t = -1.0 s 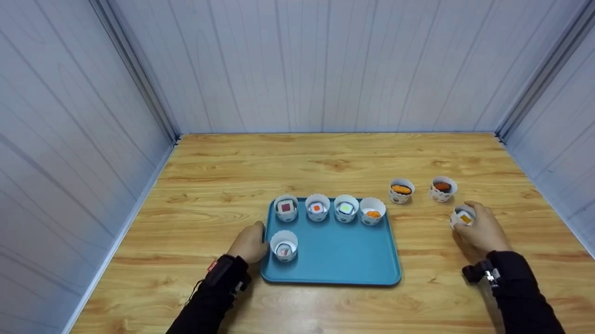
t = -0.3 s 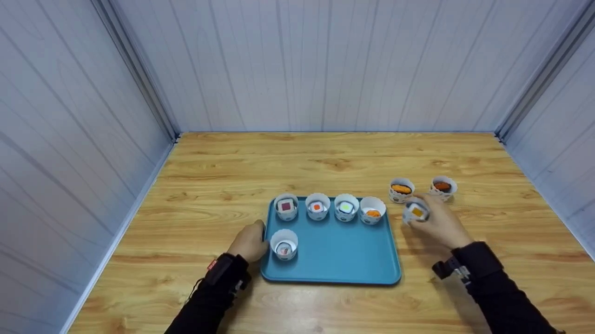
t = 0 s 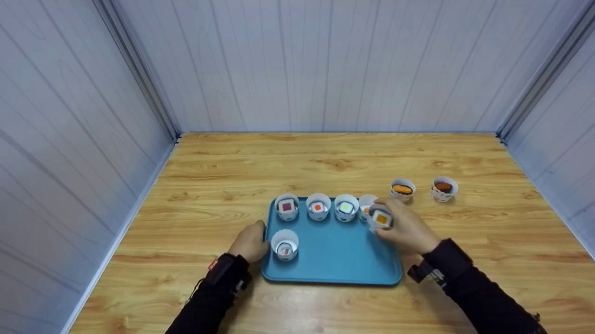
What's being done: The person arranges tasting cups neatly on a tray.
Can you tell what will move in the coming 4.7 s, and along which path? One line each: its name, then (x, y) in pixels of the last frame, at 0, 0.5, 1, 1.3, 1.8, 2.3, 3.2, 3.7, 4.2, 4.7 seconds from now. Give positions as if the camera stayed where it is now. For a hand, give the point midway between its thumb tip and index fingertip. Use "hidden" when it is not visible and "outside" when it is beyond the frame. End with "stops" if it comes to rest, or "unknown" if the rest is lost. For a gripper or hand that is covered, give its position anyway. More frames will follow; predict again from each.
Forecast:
paper cup with yellow-centered square sushi: (380, 219) (337, 240) (318, 245) stops
paper cup with orange oblong sushi: (403, 190) (403, 190) (403, 190) (403, 190) (403, 190) (403, 190) (401, 189) (405, 189) (400, 187) (369, 218)
right hand: (372, 215) (328, 236) (309, 242) (310, 241) (342, 205) (400, 173) (397, 183) (401, 182) (395, 181) (361, 216)

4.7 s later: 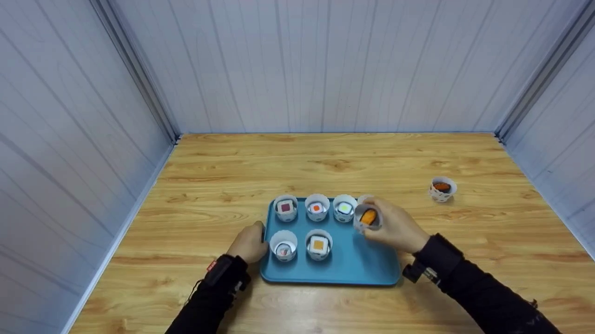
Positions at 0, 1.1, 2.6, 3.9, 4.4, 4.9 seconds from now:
paper cup with orange oblong sushi: (367, 218) (350, 244) stops
paper cup with dark red oblong sushi: (443, 189) (443, 189) (443, 188) (418, 192) (390, 227) (379, 245)
right hand: (360, 216) (350, 229) (441, 181) (412, 188) (383, 225) (373, 243)

